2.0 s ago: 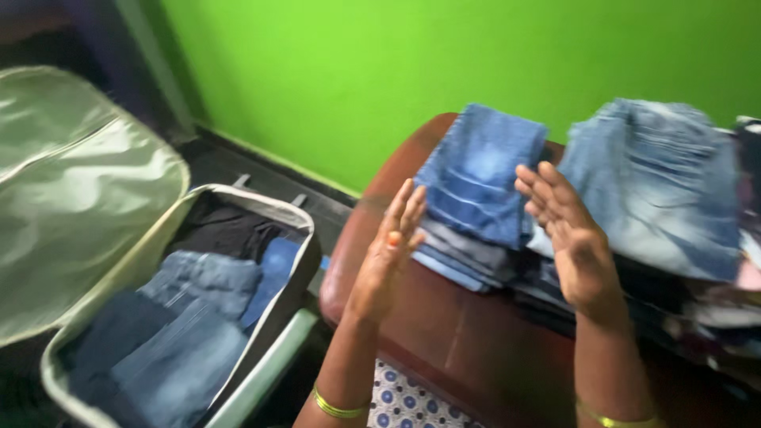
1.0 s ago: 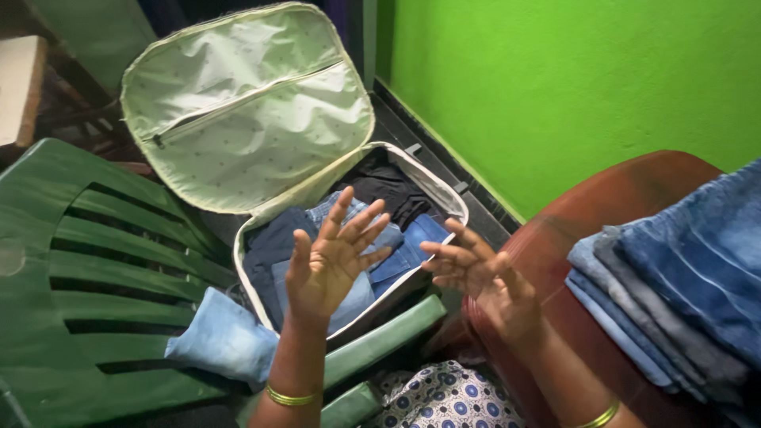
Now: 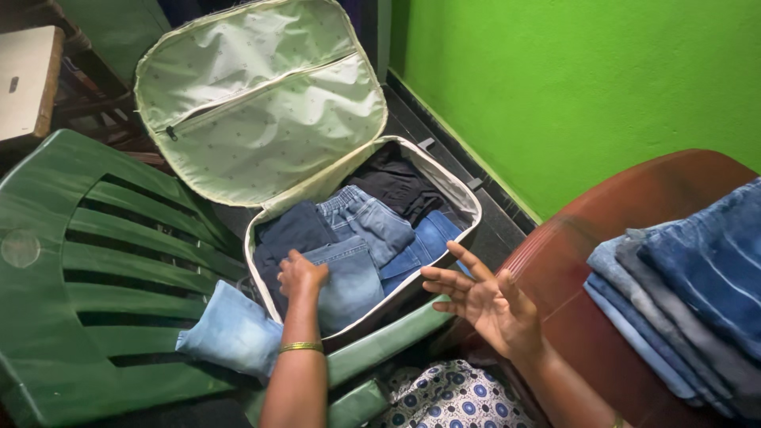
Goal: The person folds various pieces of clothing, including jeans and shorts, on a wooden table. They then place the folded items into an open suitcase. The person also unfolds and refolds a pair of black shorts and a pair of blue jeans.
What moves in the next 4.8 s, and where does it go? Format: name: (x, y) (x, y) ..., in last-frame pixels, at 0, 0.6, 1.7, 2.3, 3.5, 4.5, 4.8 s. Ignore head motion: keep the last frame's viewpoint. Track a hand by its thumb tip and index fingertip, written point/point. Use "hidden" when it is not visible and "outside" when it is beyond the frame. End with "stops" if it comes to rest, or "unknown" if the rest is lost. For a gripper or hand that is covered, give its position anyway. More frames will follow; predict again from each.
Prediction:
folded faded blue jeans: (342, 285) (341, 284) (355, 278) (408, 249) hidden outside outside
left hand: (326, 265)/(295, 253) (315, 258)/(298, 262) (340, 270)/(330, 257) (368, 240)/(358, 223) (643, 143)/(732, 160) (680, 225)/(688, 188) outside
right hand: (512, 271)/(446, 246) (479, 265)/(445, 252) (511, 261)/(497, 238) (403, 327)/(437, 256) outside outside outside

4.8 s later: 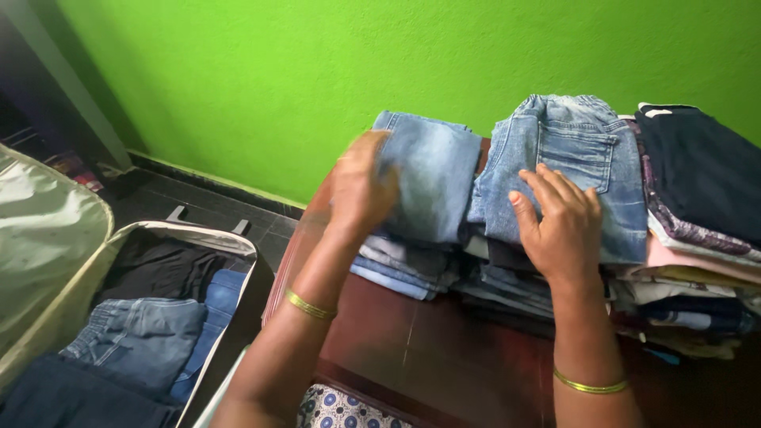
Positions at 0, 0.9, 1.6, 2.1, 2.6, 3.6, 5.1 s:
left hand: (396, 171)/(387, 134) (467, 161)/(443, 126) (465, 154)/(441, 135) (464, 192)/(442, 130) (460, 236)/(439, 149) (466, 168)/(445, 124) (253, 273)/(203, 223)
right hand: (511, 194)/(524, 175) (513, 197)/(522, 175) (512, 199)/(521, 175) (514, 197)/(523, 173) (514, 198)/(524, 176) (523, 178)/(528, 161) (280, 251)/(286, 209)

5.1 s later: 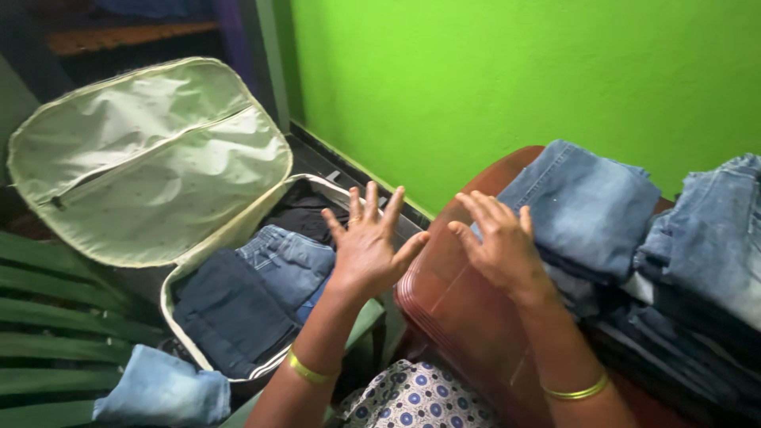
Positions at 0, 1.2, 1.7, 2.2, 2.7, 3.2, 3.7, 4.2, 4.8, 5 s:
elastic-waist denim shorts: (289, 263) (289, 263) (289, 263) (289, 263) (289, 263) (289, 263) (287, 261) (260, 232) (275, 232) (317, 283)
left hand: (428, 237)/(398, 186) (136, 296)/(187, 250) (201, 291)/(228, 277) (283, 252)/(281, 249) (317, 301)/(307, 288) (317, 287)/(313, 278) (304, 289)/(302, 280) (257, 260)/(255, 249) (265, 235)/(264, 227) (306, 278)/(308, 269)
right hand: (453, 227)/(463, 195) (363, 236)/(326, 232) (364, 243)/(329, 241) (399, 225)/(376, 215) (394, 229)/(378, 219) (390, 230)/(374, 220) (391, 227)/(371, 219) (385, 229)/(368, 220) (354, 265)/(370, 202) (356, 294)/(361, 211)

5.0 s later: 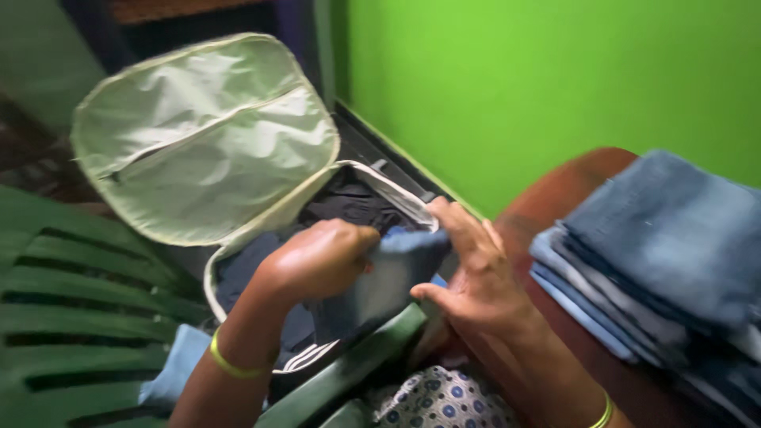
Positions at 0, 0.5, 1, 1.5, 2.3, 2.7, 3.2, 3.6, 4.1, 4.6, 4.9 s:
elastic-waist denim shorts: (386, 279) outside hidden outside outside outside outside outside outside stops
left hand: (362, 267)/(364, 258) (475, 350)/(494, 328) (566, 408)/(612, 367) outside (621, 227)/(654, 211) (646, 230)/(674, 209) (648, 240)/(702, 215) (636, 238)/(683, 207) (683, 260)/(716, 212) outside (752, 220)/(760, 185)
right hand: (415, 291)/(434, 204) (545, 378)/(533, 335) outside/(723, 417) outside (702, 274)/(705, 260) (709, 254)/(714, 250) outside outside (722, 250)/(750, 218) (744, 251)/(758, 234) (739, 252)/(753, 238)

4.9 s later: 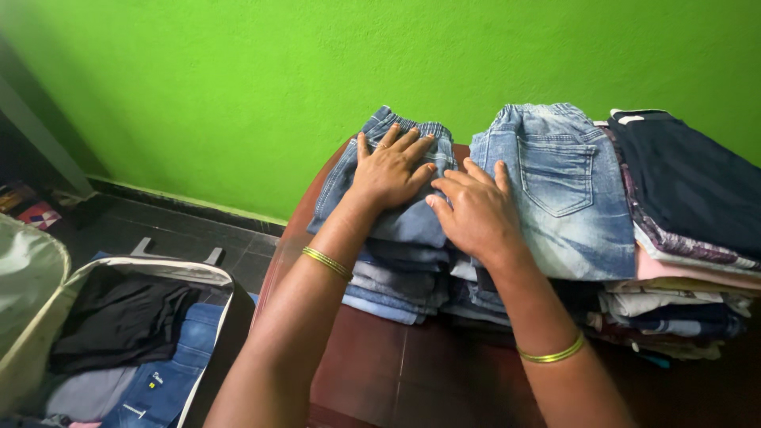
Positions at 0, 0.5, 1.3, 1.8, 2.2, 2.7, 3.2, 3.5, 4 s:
left hand: (433, 169)/(430, 136) (428, 167)/(419, 125) (429, 167)/(411, 129) (431, 173)/(414, 132) (442, 185)/(427, 140) stops
right hand: (431, 202)/(437, 183) (440, 196)/(441, 178) (480, 272)/(492, 194) (475, 251)/(492, 195) (535, 187)/(545, 173) (489, 249)/(498, 191) (520, 211)/(540, 172) (504, 215)/(525, 173) (493, 165)/(509, 128)

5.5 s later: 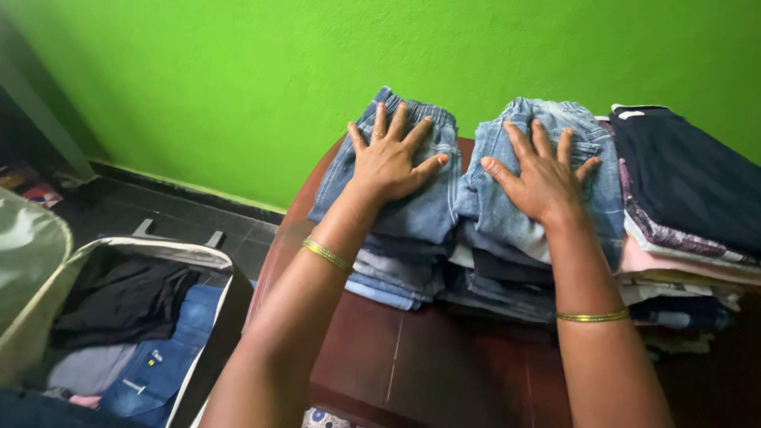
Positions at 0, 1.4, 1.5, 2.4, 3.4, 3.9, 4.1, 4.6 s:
black shorts: (122, 301) (122, 301) (122, 301) (122, 292) (308, 342) (356, 351) (387, 372) (361, 372)
left hand: (447, 162)/(427, 116) outside outside (174, 297)/(163, 275) (396, 390)/(380, 354) (386, 383)/(380, 351) (309, 362)/(309, 326) (192, 343)/(190, 321)
right hand: (485, 164)/(511, 125) (129, 314)/(95, 277) (137, 312)/(113, 276) (198, 249)/(205, 219) (422, 330)/(390, 326) (436, 374)/(443, 336) (483, 376)/(487, 334) (429, 378)/(440, 343)

